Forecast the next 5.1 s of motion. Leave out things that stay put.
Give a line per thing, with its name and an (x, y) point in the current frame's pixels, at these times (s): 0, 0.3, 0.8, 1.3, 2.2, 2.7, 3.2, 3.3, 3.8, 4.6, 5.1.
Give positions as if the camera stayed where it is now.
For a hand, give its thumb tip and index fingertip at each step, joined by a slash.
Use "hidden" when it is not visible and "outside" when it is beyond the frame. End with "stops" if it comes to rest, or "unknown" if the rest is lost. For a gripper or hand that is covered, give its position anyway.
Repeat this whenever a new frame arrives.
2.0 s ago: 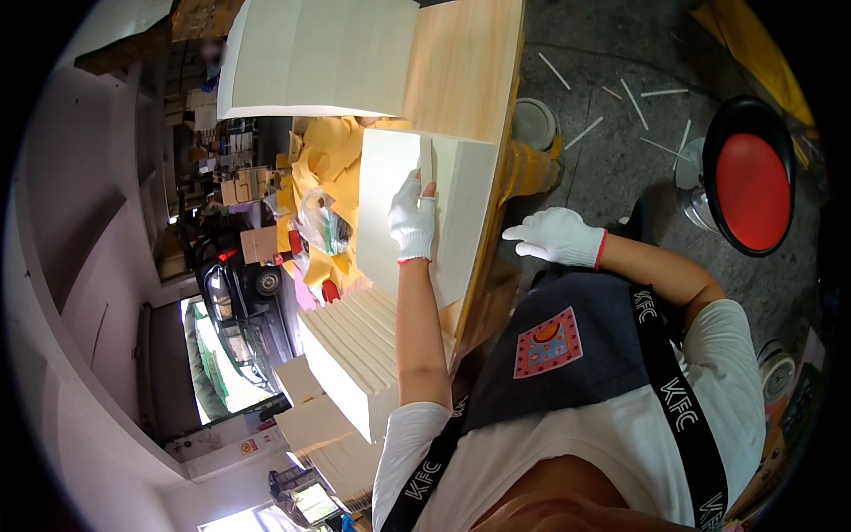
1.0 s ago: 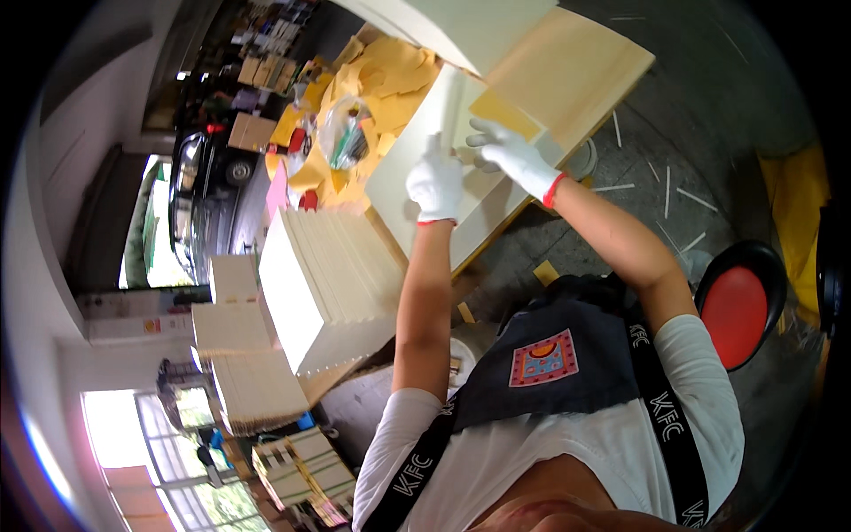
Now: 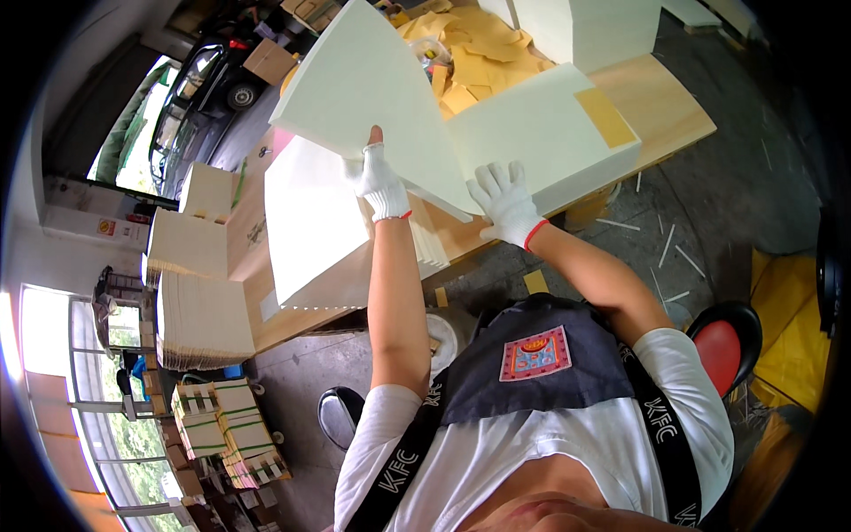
bundle of white paper sheets: (370, 100) (369, 99) (282, 100) (309, 141) (302, 206) (303, 212) (302, 210) (306, 207) (313, 184) stops
short yellow paper slip: (605, 117) (605, 117) (605, 117) (605, 117) (605, 117) (605, 117) (605, 117) (605, 117) (605, 117) (598, 101) (649, 93)
left hand: (373, 130)/(360, 122) (368, 126)/(355, 117) (253, 127)/(249, 106) (237, 201)/(184, 186) (293, 295)/(283, 295) (294, 300)/(283, 298) (292, 300)/(280, 299) (291, 302)/(281, 293) (504, 202)/(510, 163) (600, 139)/(597, 113) (594, 156)/(600, 122)
right hand: (486, 231)/(474, 181) (489, 234)/(475, 182) (447, 186)/(443, 127) (342, 103)/(340, 70) (370, 246)/(352, 214) (373, 241)/(348, 233) (380, 243)/(353, 238) (377, 243)/(358, 237) (489, 259)/(482, 235) (601, 257)/(602, 239) (604, 258)/(605, 241)

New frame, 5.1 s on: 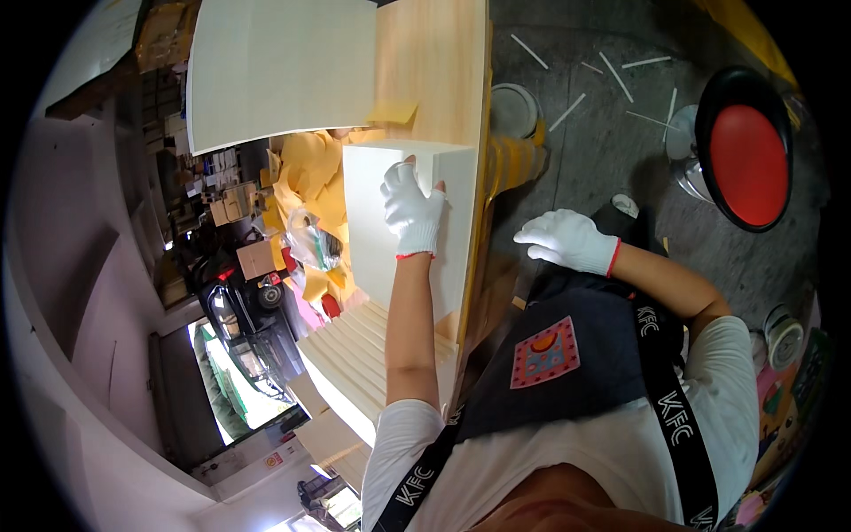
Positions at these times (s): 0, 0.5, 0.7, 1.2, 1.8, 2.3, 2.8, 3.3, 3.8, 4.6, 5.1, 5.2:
left hand: (440, 186)/(409, 159) (435, 190)/(412, 167) (433, 189)/(410, 167) (437, 194)/(414, 169) (435, 199)/(414, 174) (436, 185)/(416, 161) (433, 186)/(413, 162) (430, 186)/(411, 163) (425, 186)/(403, 164) (415, 184)/(396, 168) (424, 205)/(385, 182) (413, 207)/(384, 182)
right hand: (533, 254)/(521, 239) (533, 253)/(522, 238) (534, 254)/(521, 239) (533, 257)/(521, 241) (534, 258)/(522, 242) (534, 259)/(522, 245) (536, 257)/(524, 244) (538, 258)/(526, 243) (535, 256)/(522, 243) (450, 180)/(444, 172) (399, 166)/(403, 176) (413, 151)/(417, 144)

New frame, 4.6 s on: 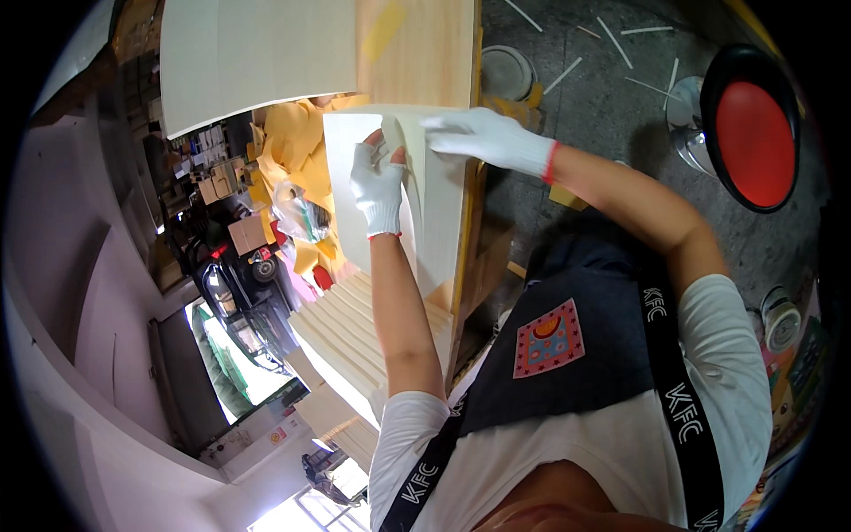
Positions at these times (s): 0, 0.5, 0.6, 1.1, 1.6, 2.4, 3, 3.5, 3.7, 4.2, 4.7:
bundle of white paper sheets: (356, 197) (361, 202) (358, 204) (364, 206) (360, 203) (358, 222) (310, 330) (296, 338) (277, 357) (268, 357) (337, 369)
left hand: (401, 150)/(380, 133) (412, 171)/(369, 149) (400, 174)/(367, 149) (439, 168)/(416, 161) (435, 172)/(415, 160) (374, 190)/(349, 186) (320, 356)/(313, 355) (292, 372)/(282, 362) (277, 387)/(267, 375) (295, 413)/(261, 440) (361, 415)/(352, 413)
right hand: (438, 145)/(432, 136) (382, 132)/(388, 142) (397, 115)/(402, 108) (419, 121)/(430, 96) (425, 125)/(432, 110) (358, 145)/(360, 149) (441, 289)/(402, 267) (445, 282)/(402, 264) (398, 313)/(355, 277) (270, 356)/(242, 334) (319, 350)/(313, 320)

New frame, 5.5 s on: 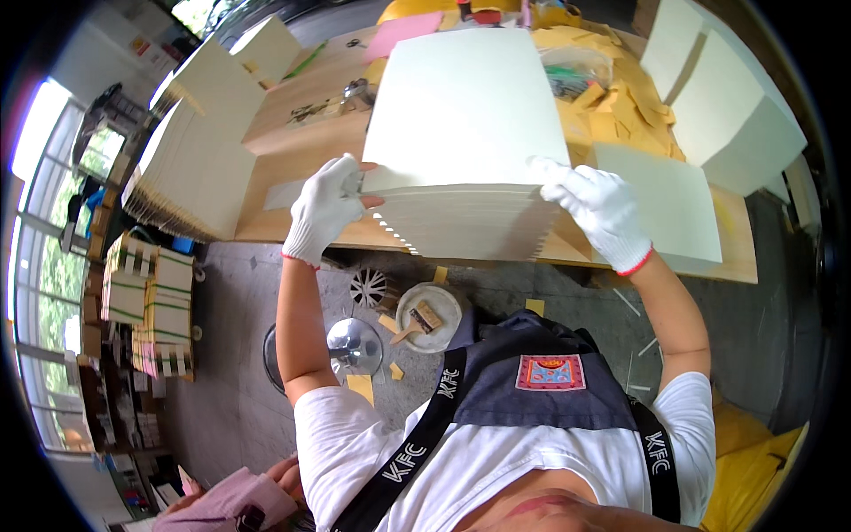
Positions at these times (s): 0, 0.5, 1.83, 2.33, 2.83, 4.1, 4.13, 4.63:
bundle of white paper sheets: (465, 109) (471, 110) (493, 97) stops
bundle of white paper sheets: (661, 202) (661, 202) (661, 202) (660, 194) (662, 190) (664, 196) (670, 199) (666, 150)
left hand: (372, 202)/(365, 176) (371, 205)/(363, 173) (680, 262)/(687, 235) (677, 241)/(682, 228) (679, 232)/(679, 220) (677, 241)/(688, 223) (677, 244)/(693, 225) (669, 178)/(660, 158)
right hand: (555, 197)/(540, 163) (553, 203)/(541, 166) (631, 304)/(636, 285) (663, 311)/(667, 297) (660, 312)/(664, 297) (695, 251)/(689, 238) (696, 248)/(692, 234) (656, 229)/(663, 203)

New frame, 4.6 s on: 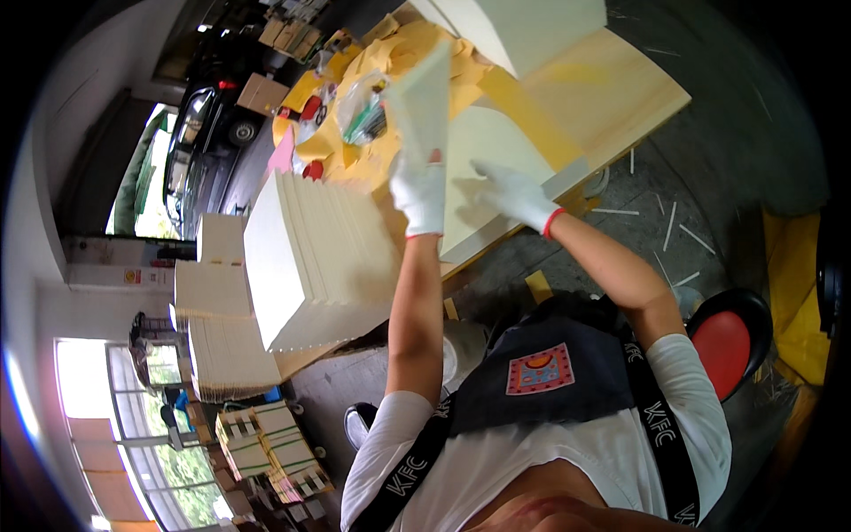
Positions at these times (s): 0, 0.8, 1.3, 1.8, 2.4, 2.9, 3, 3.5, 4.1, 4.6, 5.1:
bundle of white paper sheets: (422, 126) (263, 180) (269, 195) (279, 256) (264, 276) (266, 279) (266, 279) (266, 262) stops
bundle of white paper sheets: (489, 160) (489, 160) (489, 160) (489, 160) (489, 160) (489, 160) (489, 160) (489, 160) (489, 160) (473, 154) (466, 151)
left hand: (436, 152)/(417, 144) (269, 200)/(263, 191) (231, 282)/(175, 272) (272, 314)/(258, 303) (279, 338)/(271, 344) (283, 342)/(268, 350) (282, 342)/(269, 349) (278, 350)/(256, 333) (546, 194)/(539, 164) (531, 167)/(531, 147) (523, 163)/(522, 144)
right hand: (479, 195)/(477, 160) (402, 245)/(403, 180) (264, 172)/(271, 127) (278, 239)/(297, 203) (314, 297)/(296, 282) (318, 300)/(295, 294) (319, 300)/(295, 295) (321, 306)/(307, 292) (536, 264)/(537, 241) (572, 254)/(571, 233) (565, 259)/(565, 239)

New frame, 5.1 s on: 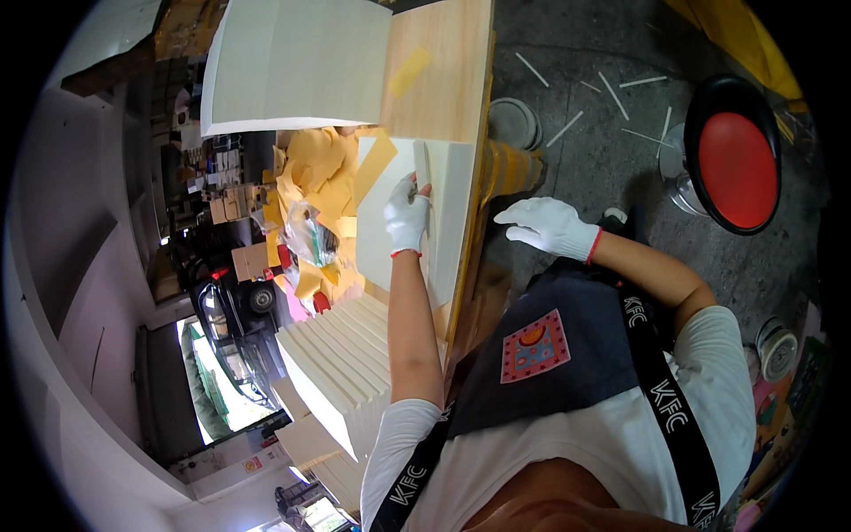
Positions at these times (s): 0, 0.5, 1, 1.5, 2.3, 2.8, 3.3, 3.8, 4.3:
bundle of white paper sheets: (382, 217) (381, 216) (385, 223) (309, 299) (273, 373) (283, 391) (321, 397) stops
left hand: (426, 187)/(414, 173) (426, 188)/(415, 176) (432, 193)/(402, 177) (332, 322)/(317, 322) (275, 378)/(274, 375) (296, 448)/(274, 445) (354, 436)/(349, 435) (369, 442)/(359, 451) (368, 444)/(358, 446)
right hand: (511, 234)/(499, 218) (508, 233)/(497, 219) (428, 177)/(413, 174) (440, 310)/(410, 279) (360, 320)/(314, 317) (249, 344)/(243, 322) (309, 374)/(312, 334) (354, 393)/(332, 404) (358, 391)/(333, 402)

